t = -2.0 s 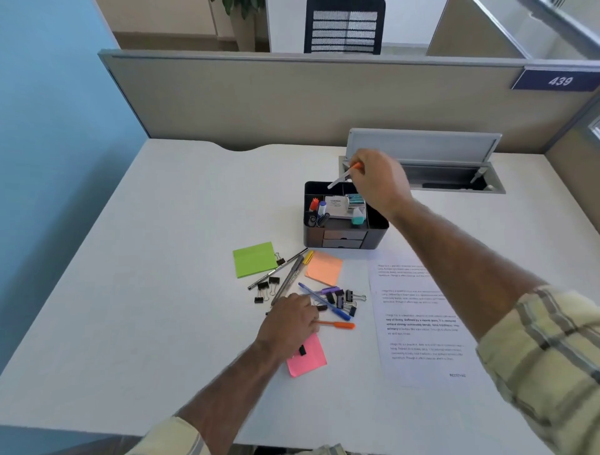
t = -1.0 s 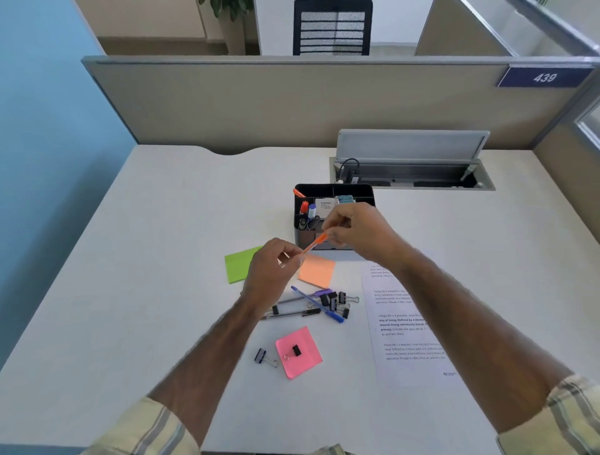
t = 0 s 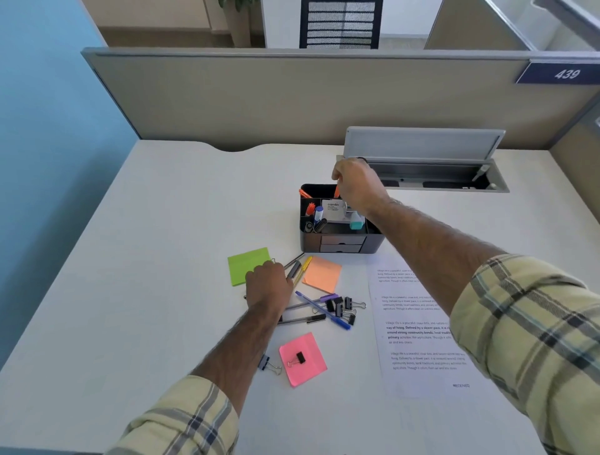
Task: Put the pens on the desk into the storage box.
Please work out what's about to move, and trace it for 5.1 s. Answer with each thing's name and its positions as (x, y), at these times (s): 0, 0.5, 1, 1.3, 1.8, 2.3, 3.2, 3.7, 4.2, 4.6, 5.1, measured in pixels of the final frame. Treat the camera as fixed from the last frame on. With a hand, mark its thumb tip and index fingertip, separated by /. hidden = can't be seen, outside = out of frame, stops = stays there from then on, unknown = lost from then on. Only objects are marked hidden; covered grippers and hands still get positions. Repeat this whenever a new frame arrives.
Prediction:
grey pen: (294, 270) (306, 238) (328, 182) (338, 169) (343, 192) (340, 193) (335, 195) (335, 195) hidden hidden hidden
yellow pen: (304, 267) (304, 267) (304, 267) (306, 266) (302, 253) (324, 209) (346, 189) stops
blue pen: (323, 311) (323, 311) (323, 311) (323, 311) (323, 311) (323, 311) (333, 312) (326, 252) (339, 182) (337, 189) (336, 193)
left hand: (287, 274)/(278, 275) (301, 247)/(296, 249) (300, 234)/(298, 241) (299, 273)/(289, 276) (294, 270)/(290, 275) (316, 225)/(312, 228) (315, 297)/(317, 295) (309, 262)/(311, 259) (308, 269)/(306, 262) (307, 299)/(302, 296) (305, 295)/(303, 295)
right hand: (349, 180)/(336, 179) (321, 205)/(317, 202) (348, 162)/(343, 160) (357, 153)/(347, 153) (351, 179)/(343, 177) (329, 189)/(328, 188) (358, 175)/(347, 171) (335, 237)/(334, 231) (362, 165)/(355, 166) (356, 168)/(343, 170) (350, 181)/(341, 181)

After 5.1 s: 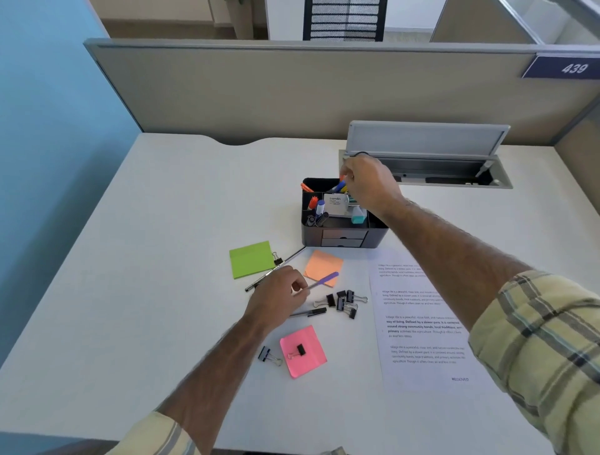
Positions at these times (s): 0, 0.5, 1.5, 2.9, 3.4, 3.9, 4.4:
purple-capped pen: (316, 284) (326, 230) (325, 186) hidden hidden hidden hidden
black pen: (307, 312) (307, 312) (313, 309) (332, 177) (334, 186) stops
thin silver pen: (276, 268) (276, 268) (276, 268) (283, 261) (287, 260) (294, 256) (344, 212)
left hand: (306, 288)/(304, 288) (308, 239)/(306, 239) (304, 303)/(303, 302) (270, 268)/(268, 266) (270, 266)/(268, 269) (275, 273)/(272, 274) (318, 226)/(318, 221)
right hand: (352, 175)/(343, 175) (335, 213)/(330, 209) (344, 172)/(334, 171) (352, 156)/(340, 158) (352, 168)/(346, 171) (360, 176)/(354, 175) (363, 194)/(362, 193)

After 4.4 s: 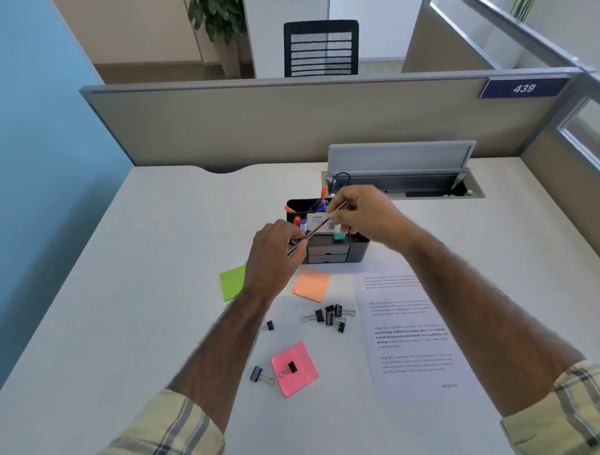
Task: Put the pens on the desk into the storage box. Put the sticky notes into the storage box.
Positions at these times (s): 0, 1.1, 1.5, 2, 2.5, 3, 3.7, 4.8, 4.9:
thin silver pen: (318, 228) (361, 208) (353, 209) (364, 208) stops
green sticky note pad: (233, 282) (240, 276) (239, 280) (251, 278) (348, 225) (363, 221) (350, 229) stops
orange sticky note pad: (311, 284) (311, 284) (311, 284) (311, 284) (311, 284) (314, 284) (318, 282) (368, 218) (364, 223)
left hand: (299, 244)/(299, 239) (239, 284)/(225, 266) (240, 288)/(228, 268) (247, 271)/(244, 269) (302, 244)/(299, 244) (313, 285)/(290, 278) (304, 281)/(301, 284) (311, 294)/(304, 299) (306, 313)/(293, 316)
right hand: (337, 211)/(336, 210) (381, 183)/(375, 186) (360, 192)/(356, 193) (316, 251)/(315, 247) (362, 213)/(362, 218) (372, 216)/(372, 209) (367, 230)/(362, 233) (372, 216)/(372, 217) (366, 216)/(367, 221)

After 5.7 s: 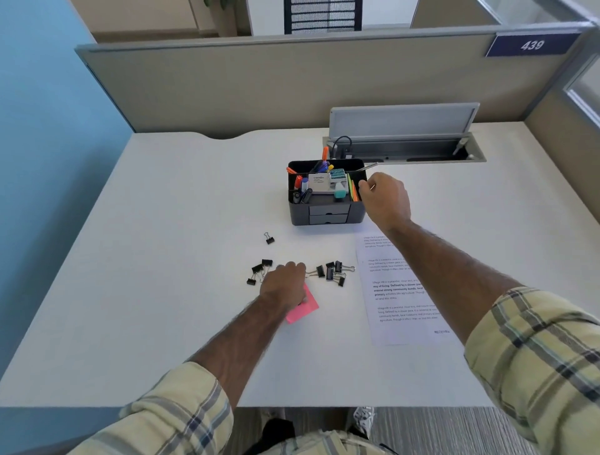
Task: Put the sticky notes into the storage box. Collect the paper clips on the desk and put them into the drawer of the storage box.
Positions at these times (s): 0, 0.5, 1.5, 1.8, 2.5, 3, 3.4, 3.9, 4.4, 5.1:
pink sticky note pad: (303, 306) (302, 299) (318, 220) (365, 176) (361, 179) (361, 184) (356, 190) stops
left hand: (301, 293)/(296, 275) (307, 294)/(300, 268) (309, 208)/(308, 207) (308, 208)/(308, 210) (308, 235)/(306, 230) (309, 238)/(307, 233) (306, 236)/(303, 228) (301, 227)/(293, 208) (295, 231)/(286, 202) (295, 237)/(287, 201)
right hand: (363, 181)/(364, 194) (369, 186)/(367, 196) (332, 217)/(335, 219) (374, 171)/(373, 170) (367, 166)/(368, 169) (364, 177)/(366, 173) (368, 183)/(364, 184) (345, 220)/(340, 217) (335, 223)/(333, 220) (332, 227)/(331, 223)

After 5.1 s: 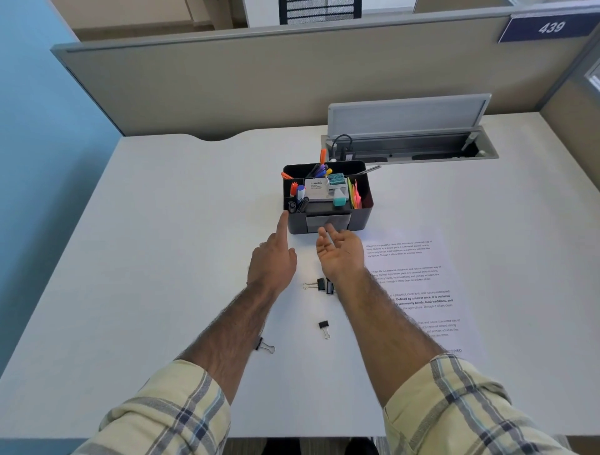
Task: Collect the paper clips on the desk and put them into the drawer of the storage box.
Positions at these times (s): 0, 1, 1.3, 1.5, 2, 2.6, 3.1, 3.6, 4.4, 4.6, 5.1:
translucent storage box drawer: (328, 221) (329, 232) stops
large black binder clip: (262, 345) (262, 345) (262, 345) (262, 345) (262, 345) (268, 355) (277, 331) (290, 326) stops
black binder clip: (330, 277) (330, 277) (330, 277) (330, 277) (330, 277) (330, 277) (330, 277) (330, 277) (326, 280) (328, 239) (325, 237)
black binder clip: (321, 284) (321, 284) (321, 284) (321, 284) (321, 284) (321, 284) (321, 284) (321, 284) (317, 285) (313, 282) (327, 226)
left hand: (292, 249)/(282, 212) (310, 250)/(302, 228) (311, 257)/(302, 234) (311, 256)/(303, 234) (258, 290)/(245, 272) (280, 295)/(263, 269) (283, 294)/(263, 266) (302, 276)/(288, 253) (315, 291)/(311, 282) (311, 286)/(305, 277) (328, 233)/(317, 225)
right hand: (331, 238)/(331, 232) (350, 242)/(355, 225) (350, 247)/(357, 231) (351, 248)/(359, 231) (345, 293)/(346, 274) (342, 293)/(339, 283) (336, 280)/(338, 274) (343, 281)/(338, 272) (323, 282)/(325, 273) (325, 242)/(329, 231) (340, 224)/(343, 215)

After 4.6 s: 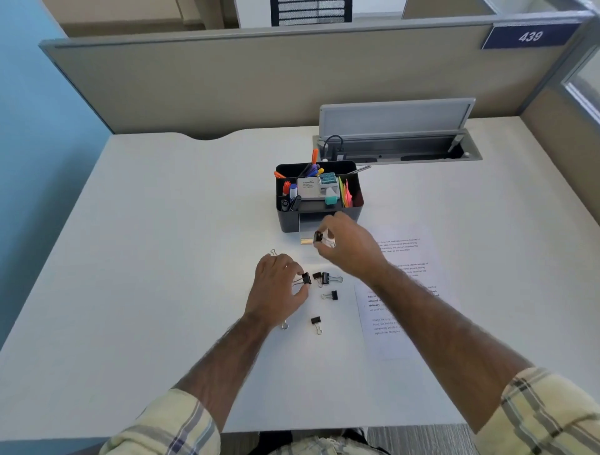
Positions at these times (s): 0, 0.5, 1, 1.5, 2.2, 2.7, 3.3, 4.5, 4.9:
black binder clip: (306, 279) (319, 224) (325, 226) stops
black binder clip: (326, 278) (326, 278) (326, 278) (325, 278) (329, 224) (327, 228) (326, 233) stops
black binder clip: (317, 276) (317, 276) (317, 276) (318, 277) (314, 281) (322, 226) stops
small black binder clip: (333, 295) (333, 295) (333, 295) (333, 295) (333, 295) (333, 295) (333, 294) (337, 231) (337, 231)
left hand: (303, 283)/(297, 274) (320, 230)/(310, 223) (314, 263)/(313, 263) (306, 274)/(319, 264) (306, 279)/(312, 278) (323, 228)/(317, 222) (283, 316)/(275, 301) (297, 310)/(275, 303) (292, 304)/(284, 300)
right hand: (317, 239)/(321, 228) (332, 222)/(334, 214) (328, 273)/(329, 261) (326, 281)/(326, 271) (326, 229)/(328, 217) (350, 236)/(347, 229) (338, 298)/(334, 285) (323, 272)/(326, 268) (319, 312)/(321, 307)

